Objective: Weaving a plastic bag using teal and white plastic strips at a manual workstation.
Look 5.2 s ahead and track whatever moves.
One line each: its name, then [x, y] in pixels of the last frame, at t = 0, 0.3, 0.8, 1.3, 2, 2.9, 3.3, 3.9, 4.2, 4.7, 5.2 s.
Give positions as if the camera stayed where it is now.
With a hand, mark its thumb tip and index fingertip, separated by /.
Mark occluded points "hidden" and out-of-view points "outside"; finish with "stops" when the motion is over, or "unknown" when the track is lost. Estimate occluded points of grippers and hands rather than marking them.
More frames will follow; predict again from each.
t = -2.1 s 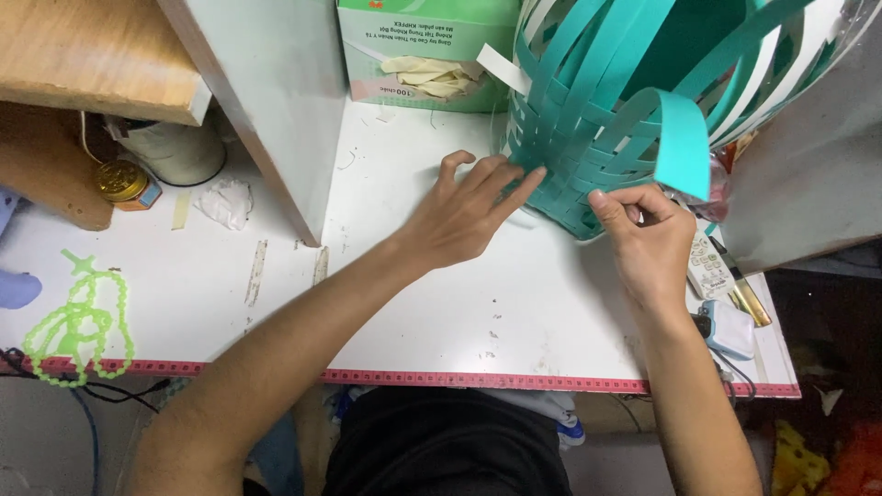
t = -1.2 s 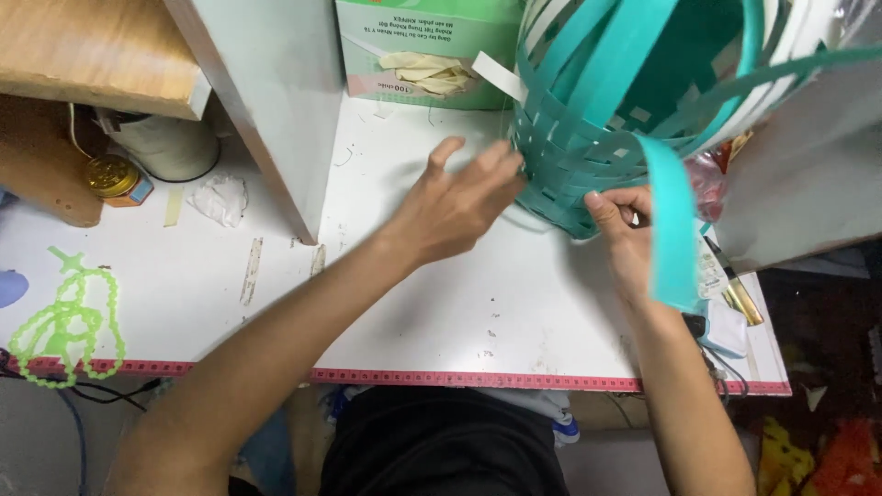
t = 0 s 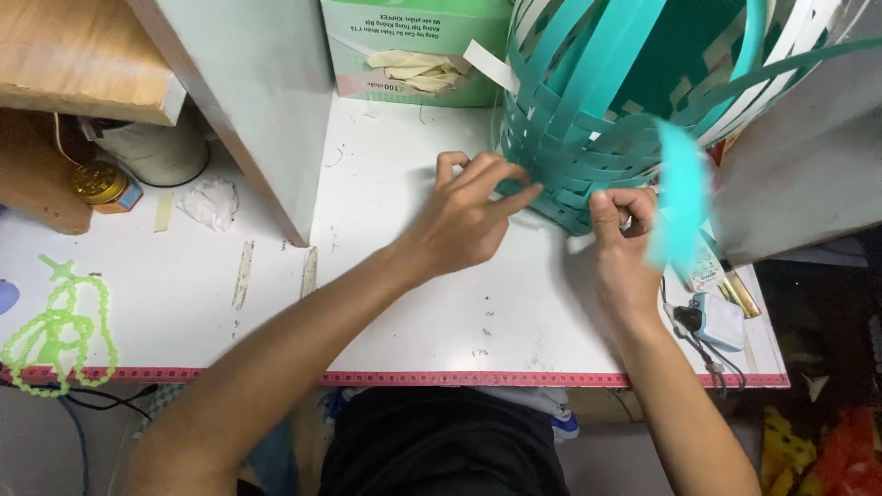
teal and white woven plastic bag: [623, 96] [623, 91] [628, 93] [631, 90] [626, 100] [615, 108] [634, 143] [638, 169] [637, 195] [641, 187] [606, 86]
left hand: [498, 201]/[535, 199] [505, 209]/[544, 175] [525, 190]/[547, 175] [553, 198]/[548, 189] [545, 189]/[535, 174] [514, 214]/[486, 179] [486, 255]/[457, 225] [475, 249]/[455, 232] [466, 252]/[454, 226] [481, 240]/[467, 237] [484, 214]/[456, 194]
right hand: [597, 191]/[596, 201] [577, 193]/[592, 197] [578, 192]/[585, 204] [580, 191]/[587, 204] [572, 204]/[579, 205] [671, 176]/[691, 160] [690, 170]/[639, 138] [676, 174]/[650, 140] [642, 209]/[630, 181] [684, 179]/[684, 137] [694, 162]/[733, 113]

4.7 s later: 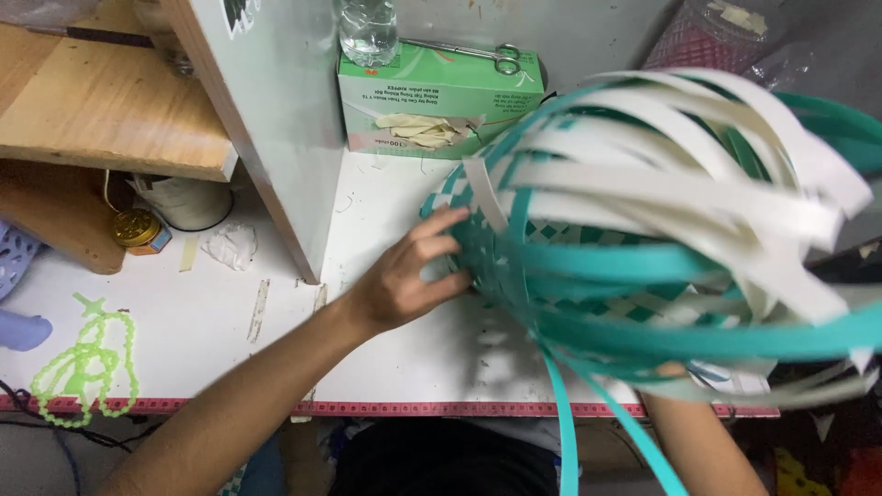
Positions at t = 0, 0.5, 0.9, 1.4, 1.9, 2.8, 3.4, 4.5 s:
teal and white woven plastic bag: [613, 227] [575, 145] [556, 140] [558, 145] [562, 144] [555, 141] [565, 142] [556, 139]
left hand: [475, 275]/[463, 273] [478, 252]/[453, 235] [465, 235]/[443, 220] [456, 224]/[434, 226] [463, 234]/[448, 238] [442, 215]/[431, 222] [460, 223]/[440, 187] [464, 202]/[476, 180]
right hand: [652, 220]/[650, 185] [653, 206]/[682, 166] [588, 235]/[613, 211] [572, 246]/[576, 249] [599, 227]/[611, 214] [549, 234]/[632, 179] [564, 229]/[635, 178] [594, 218]/[648, 171]

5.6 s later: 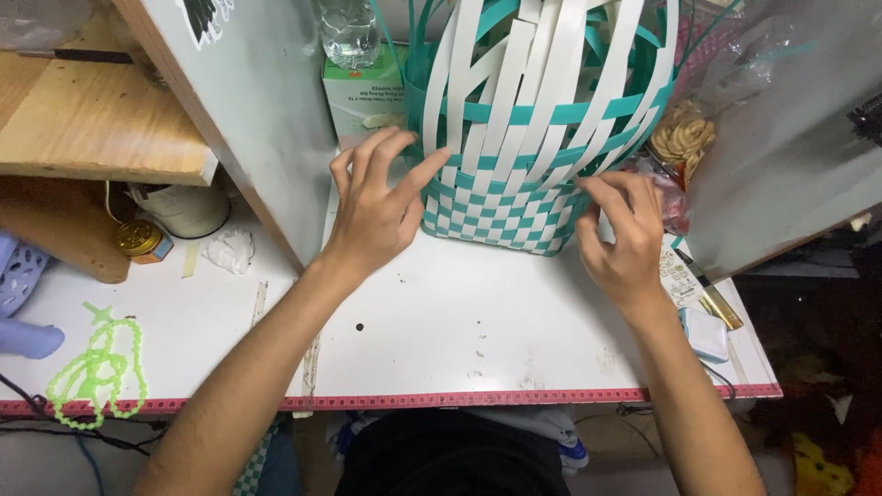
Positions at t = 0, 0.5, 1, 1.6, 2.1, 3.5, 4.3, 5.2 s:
left hand: [411, 183]/[449, 151] [395, 190]/[447, 152] [395, 191]/[451, 157] [549, 170]/[574, 174] [600, 129]/[580, 137] [536, 132]/[525, 144] [583, 133]/[574, 151] [559, 179]/[568, 190]
right hand: [596, 203]/[577, 184] [603, 191]/[581, 177] [602, 182]/[594, 169] [588, 175]/[584, 180] [594, 160]/[568, 172] [576, 161]/[572, 171] [637, 147]/[632, 158] [612, 160]/[642, 116]

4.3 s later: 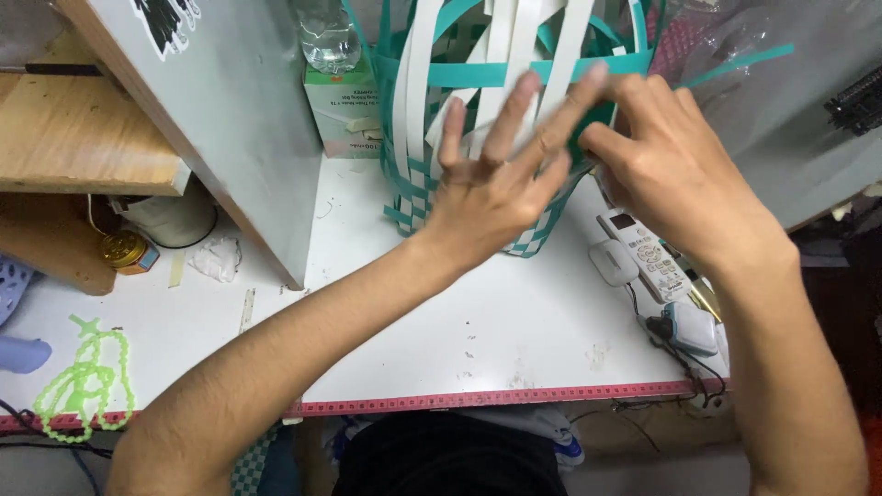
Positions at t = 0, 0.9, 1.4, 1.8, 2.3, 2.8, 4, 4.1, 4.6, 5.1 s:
teal and white woven plastic bag: [499, 121] [494, 126] [485, 138] [475, 141] stops
left hand: [562, 129]/[555, 147] [543, 176]/[552, 187] [558, 183]/[504, 211] [534, 179]/[508, 197] [529, 176]/[517, 187] [528, 170]/[509, 191] [531, 168]/[513, 185] [531, 169]/[512, 185] [538, 175]/[514, 184] [533, 171]/[539, 169]
right hand: [619, 142]/[613, 153] [595, 155]/[623, 110] [548, 179]/[575, 193] [573, 168]/[573, 171] [564, 219]/[578, 198] [535, 187]/[564, 174] [570, 212]/[558, 251] [564, 207]/[552, 226] [552, 188]/[538, 204] [565, 138]/[555, 115]

